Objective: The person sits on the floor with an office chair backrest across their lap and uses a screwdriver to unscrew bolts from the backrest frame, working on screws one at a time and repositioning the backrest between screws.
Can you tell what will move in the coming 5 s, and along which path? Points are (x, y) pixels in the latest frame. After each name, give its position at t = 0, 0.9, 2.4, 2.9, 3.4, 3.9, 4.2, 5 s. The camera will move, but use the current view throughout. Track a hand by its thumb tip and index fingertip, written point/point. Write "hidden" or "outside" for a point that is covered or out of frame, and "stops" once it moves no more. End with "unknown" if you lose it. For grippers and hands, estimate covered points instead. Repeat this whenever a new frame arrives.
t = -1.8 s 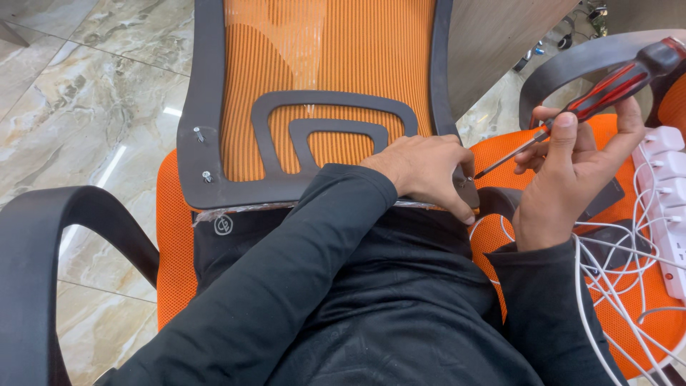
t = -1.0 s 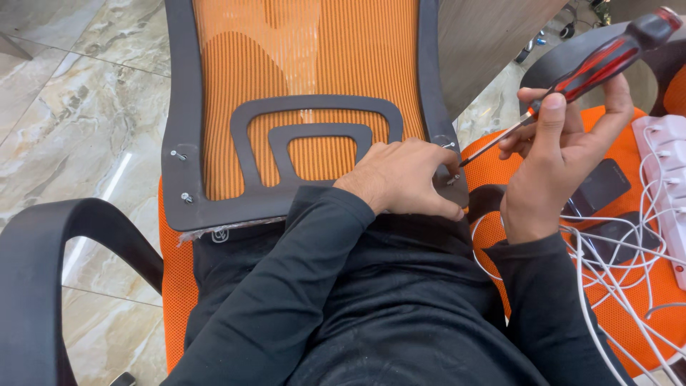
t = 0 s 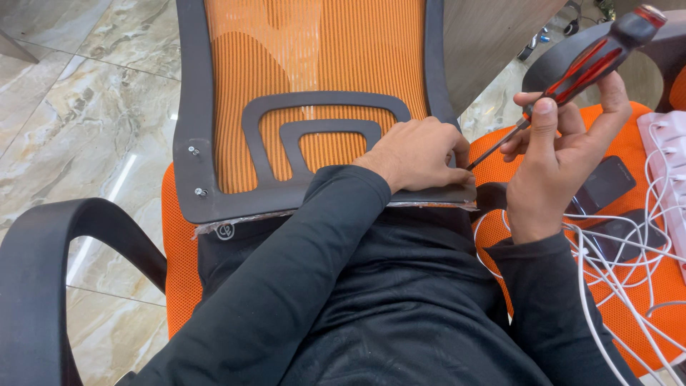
red and black screwdriver: (564, 89) (569, 91) (547, 90) (551, 94) (546, 91) (554, 99) (557, 102) (552, 97)
left hand: (472, 183)/(458, 169) (468, 184)/(457, 169) (456, 180)/(453, 169) (455, 185)/(450, 172) (456, 178)/(450, 168) stops
right hand: (546, 102)/(592, 78) (546, 104)/(597, 79) (506, 109)/(557, 77) (512, 113)/(557, 84) (507, 113)/(541, 80) (512, 110)/(537, 79) (518, 114)/(539, 82) (521, 114)/(557, 68)

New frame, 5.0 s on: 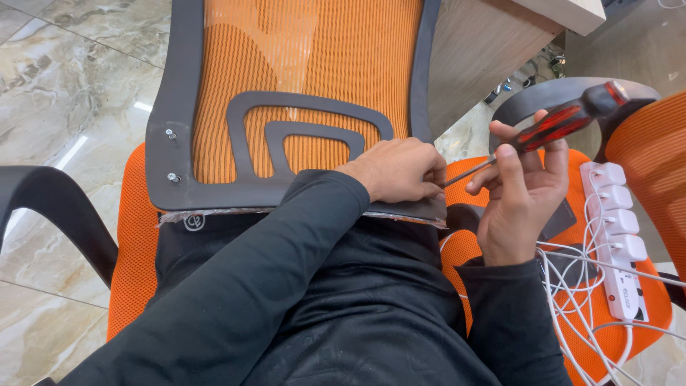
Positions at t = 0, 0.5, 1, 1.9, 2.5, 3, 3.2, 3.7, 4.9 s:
red and black screwdriver: (533, 137) (530, 135) (523, 142) (534, 140) (519, 133) (522, 135) (525, 137) (513, 132) (531, 143)
right hand: (505, 148)/(540, 113) (502, 141)/(533, 112) (493, 141)/(534, 117) (516, 136)/(549, 118) (502, 147)/(533, 115) (495, 146)/(527, 120) (498, 151)/(533, 117) (496, 149)/(533, 113) (504, 141)/(541, 129)

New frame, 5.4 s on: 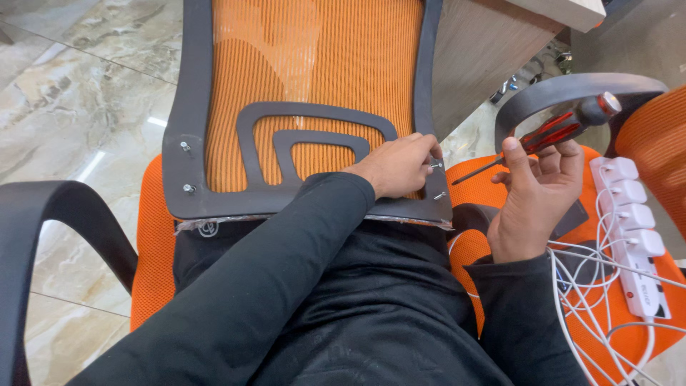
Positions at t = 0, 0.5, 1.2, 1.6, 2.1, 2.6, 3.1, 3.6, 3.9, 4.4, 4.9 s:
red and black screwdriver: (535, 142) (536, 132) (528, 138) (524, 139) (520, 137) (522, 139) (518, 135) (515, 141) (514, 135) (519, 140) (520, 136)
right hand: (508, 141)/(544, 131) (510, 132)/(543, 122) (503, 139)/(532, 129) (498, 140)/(529, 128) (494, 139)/(524, 125) (497, 144)/(523, 117) (494, 145)/(532, 113) (490, 146)/(528, 114) (491, 146)/(529, 112) (492, 145)/(533, 115) (493, 146)/(535, 113)

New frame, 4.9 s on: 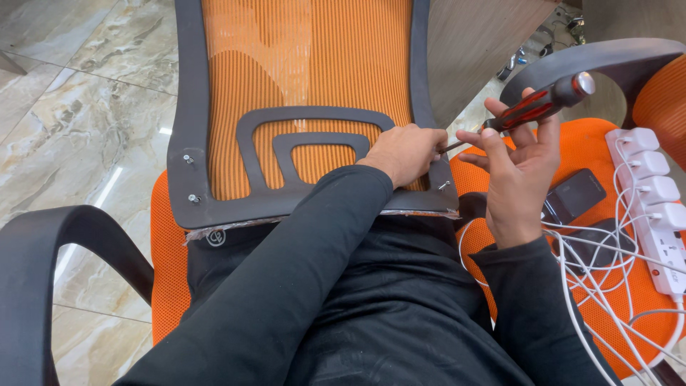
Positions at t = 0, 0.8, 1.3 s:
right hand: (488, 131)/(530, 90) (485, 131)/(525, 89) (483, 131)/(546, 88)

